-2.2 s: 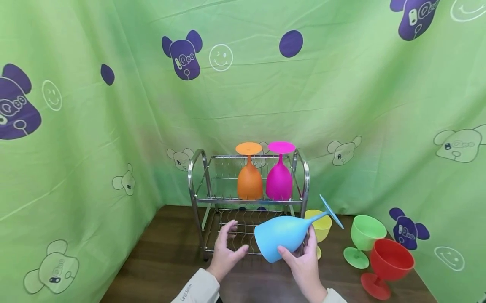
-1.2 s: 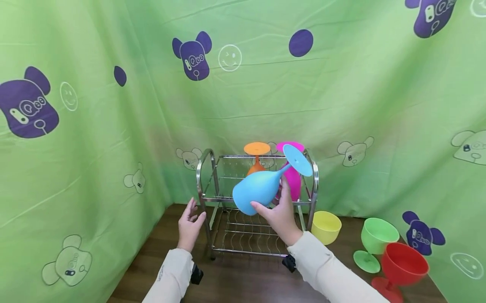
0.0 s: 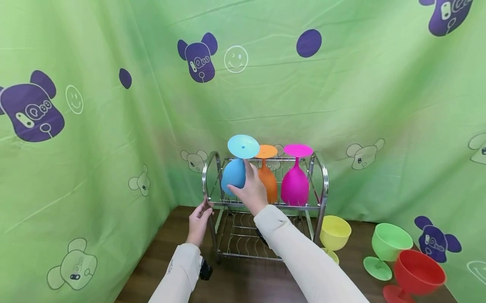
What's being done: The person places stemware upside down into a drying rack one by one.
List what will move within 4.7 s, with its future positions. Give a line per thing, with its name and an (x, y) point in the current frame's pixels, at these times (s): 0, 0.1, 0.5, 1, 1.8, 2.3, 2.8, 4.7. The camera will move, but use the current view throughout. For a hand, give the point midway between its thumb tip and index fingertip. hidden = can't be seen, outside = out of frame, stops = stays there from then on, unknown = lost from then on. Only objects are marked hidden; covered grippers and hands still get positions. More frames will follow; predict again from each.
left hand: (222, 203) (222, 204) (223, 206) (224, 207) (223, 208) (219, 218) (228, 230) (262, 246)
right hand: (248, 171) (247, 172) (245, 172) (247, 175) (250, 177) (247, 181) (263, 225) (400, 289)

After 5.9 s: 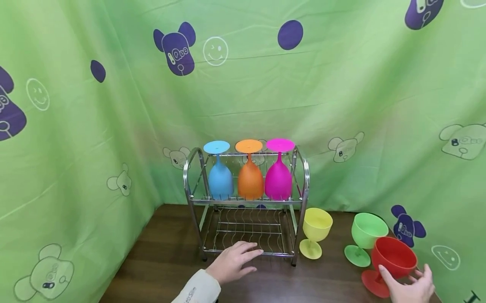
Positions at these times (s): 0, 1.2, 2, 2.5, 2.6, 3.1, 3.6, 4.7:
red plastic goblet: (390, 264) (387, 261) (353, 262) (324, 261) (320, 261) (306, 258) stops
left hand: (273, 261) (278, 263) (286, 265) (294, 259) (296, 257) (305, 250) (310, 245) (310, 249)
right hand: (416, 264) (401, 257) (367, 256) (338, 255) (335, 256) (320, 254) (315, 251) (312, 253)

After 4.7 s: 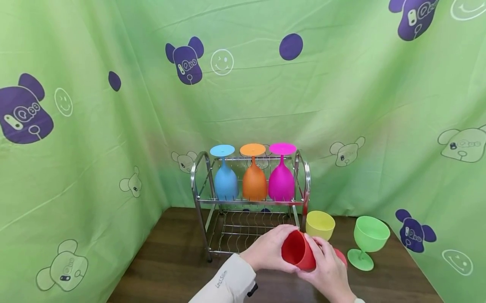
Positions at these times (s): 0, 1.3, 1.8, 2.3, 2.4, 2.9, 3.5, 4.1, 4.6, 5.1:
red plastic goblet: (305, 252) (296, 244) (299, 245) (303, 242) (302, 242) (300, 243) (288, 245) (282, 243) (281, 241) (277, 234)
left hand: (312, 249) (293, 256) (296, 258) (288, 254) (284, 250) (254, 228) (223, 218) (209, 208) (216, 204) (216, 207)
right hand: (313, 251) (324, 238) (320, 237) (320, 238) (320, 238) (312, 239) (301, 245) (293, 245) (291, 244) (289, 237)

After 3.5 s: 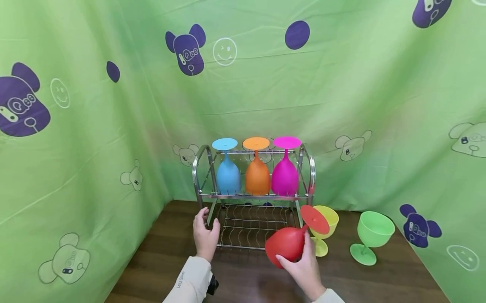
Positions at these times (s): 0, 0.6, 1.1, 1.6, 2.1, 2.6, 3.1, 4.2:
red plastic goblet: (291, 241) (285, 239) (283, 236) (280, 229) (278, 225) (281, 227) stops
left hand: (225, 213) (211, 203) (218, 199) (218, 202) (219, 203) (219, 206) stops
right hand: (304, 241) (297, 241) (294, 239) (292, 232) (289, 228) (292, 231) stops

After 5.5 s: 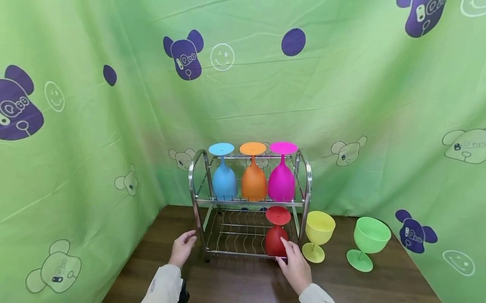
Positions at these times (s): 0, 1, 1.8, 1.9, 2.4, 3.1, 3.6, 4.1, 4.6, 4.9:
yellow plastic goblet: (318, 232) (318, 232) (318, 232) (318, 232) (318, 232) (318, 230) (322, 239) (323, 249) (310, 259) (301, 260)
left hand: (209, 234) (245, 248) (296, 261) (299, 266) (299, 283) (288, 288) (282, 282) (284, 274) (286, 263) (293, 261)
right hand: (292, 248) (325, 256) (342, 240) (342, 238) (340, 232) (333, 230) (337, 237) (338, 244) (327, 259) (314, 258)

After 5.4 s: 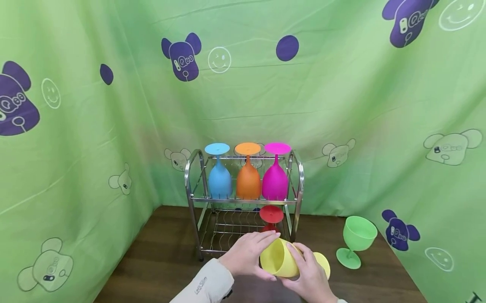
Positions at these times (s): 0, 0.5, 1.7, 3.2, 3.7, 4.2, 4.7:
yellow plastic goblet: (286, 260) (285, 262) (284, 243) (280, 245) (276, 244) (268, 251) (256, 251)
left hand: (291, 257) (290, 259) (279, 257) (228, 225) (202, 216) (204, 210) (206, 201)
right hand: (297, 260) (292, 260) (313, 245) (296, 243) (290, 246) (282, 252) (268, 251)

